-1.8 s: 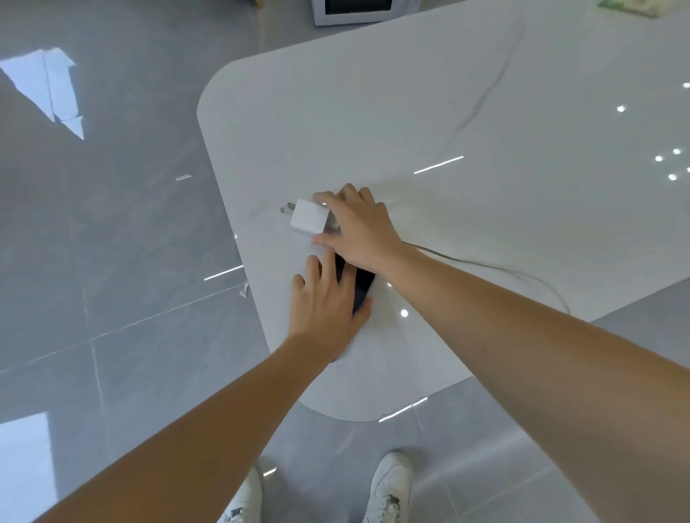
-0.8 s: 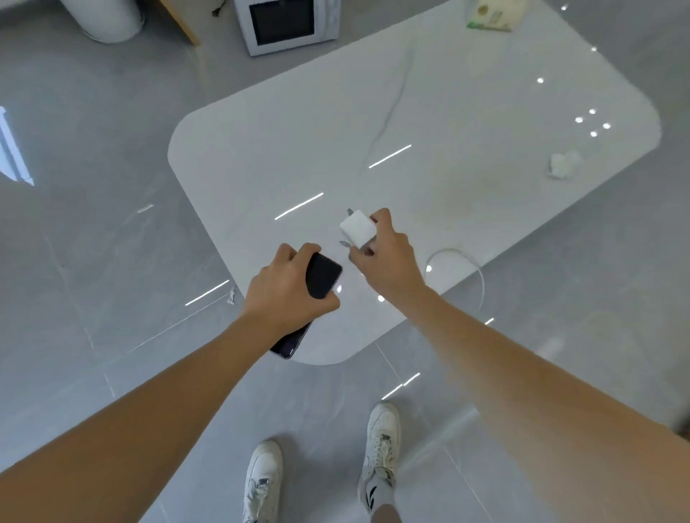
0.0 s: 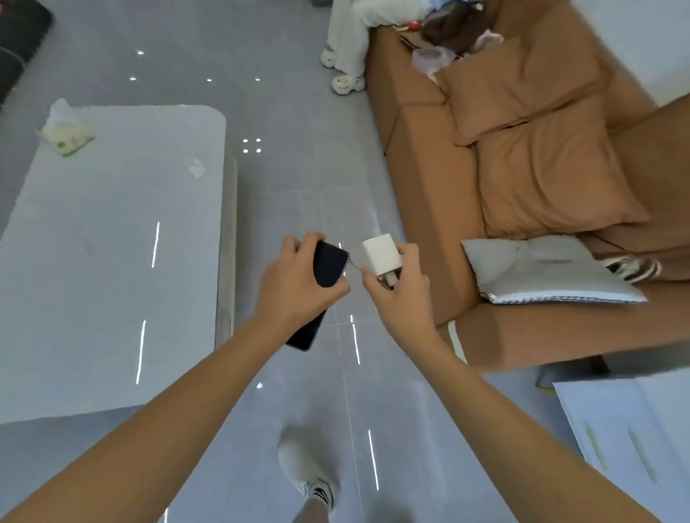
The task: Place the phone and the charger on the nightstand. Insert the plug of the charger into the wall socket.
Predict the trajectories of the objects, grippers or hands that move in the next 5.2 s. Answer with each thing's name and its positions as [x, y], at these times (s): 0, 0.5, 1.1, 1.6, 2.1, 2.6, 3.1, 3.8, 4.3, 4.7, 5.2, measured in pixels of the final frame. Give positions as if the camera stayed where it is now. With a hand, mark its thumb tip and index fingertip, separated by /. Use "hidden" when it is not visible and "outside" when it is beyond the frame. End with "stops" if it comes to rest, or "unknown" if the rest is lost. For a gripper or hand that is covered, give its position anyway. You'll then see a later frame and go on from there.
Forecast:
black smartphone: [317, 294] outside outside outside outside outside outside outside stops
white charger plug: [382, 253] outside outside outside outside outside outside outside outside outside outside
white charging cable: [404, 432] outside outside outside outside [686, 501] [668, 495] [636, 484] [632, 474] [627, 452] outside
left hand: [348, 278]/[325, 240] outside outside outside outside outside outside outside outside outside outside
right hand: [365, 272]/[385, 259] outside outside outside outside outside outside outside outside outside outside

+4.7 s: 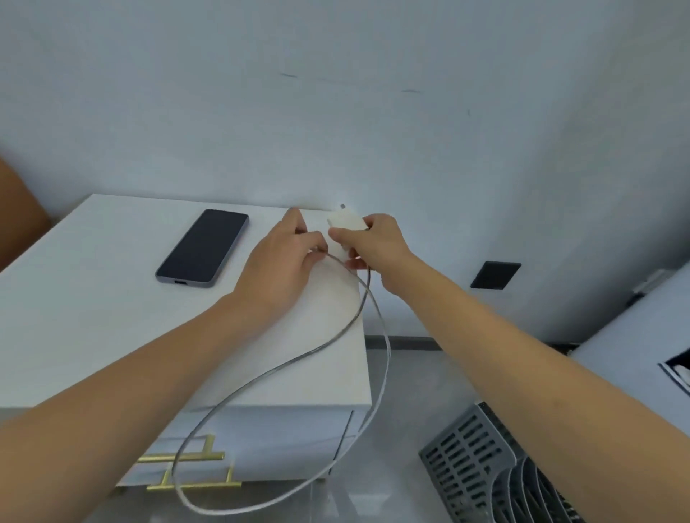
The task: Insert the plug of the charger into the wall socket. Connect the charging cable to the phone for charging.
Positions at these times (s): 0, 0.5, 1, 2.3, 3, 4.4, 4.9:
white charger plug: [346, 222] [470, 260] [493, 288] [497, 280] [495, 274] [498, 282] [498, 282]
white charging cable: [205, 421] [348, 368] [410, 388] [432, 390] [430, 382] [415, 374] [389, 409]
left hand: [318, 251]/[322, 253] [406, 258]/[411, 260] [426, 266]/[430, 267] [430, 275]/[440, 277] [436, 276]/[445, 277] [396, 251]/[412, 245] [139, 232]/[223, 234]
right hand: [332, 232]/[346, 236] [453, 271]/[464, 266] [484, 295]/[493, 300] [487, 286]/[499, 287] [485, 280]/[497, 281] [417, 264]/[404, 266] [300, 263]/[296, 270]

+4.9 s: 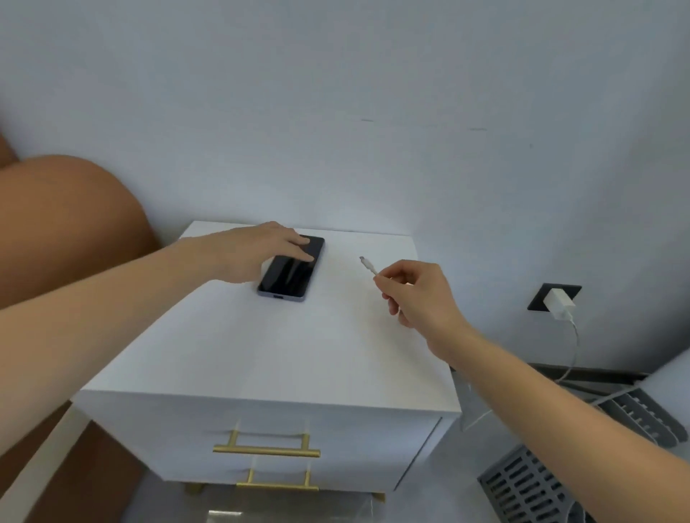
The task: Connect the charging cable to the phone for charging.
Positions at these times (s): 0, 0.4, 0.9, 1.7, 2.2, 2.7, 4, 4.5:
black smartphone: [292, 267] [303, 269] [349, 276] [365, 274] [365, 273] [367, 278] stops
white charging cable: [474, 418] [469, 436] [469, 433] [472, 437] [470, 437] [474, 438] [548, 407] [542, 398]
left hand: [246, 253]/[309, 256] [275, 275]/[330, 274] [327, 292]/[366, 273] [345, 293]/[379, 270] [346, 292]/[381, 267] [344, 297]/[383, 272] [338, 280]/[391, 285] [343, 291]/[330, 267]
right hand: [383, 281]/[380, 288] [368, 286]/[367, 297] [391, 303]/[394, 311] [403, 299]/[404, 308] [404, 298]/[405, 307] [403, 303]/[405, 313] [390, 315]/[395, 315] [385, 317]/[394, 319]

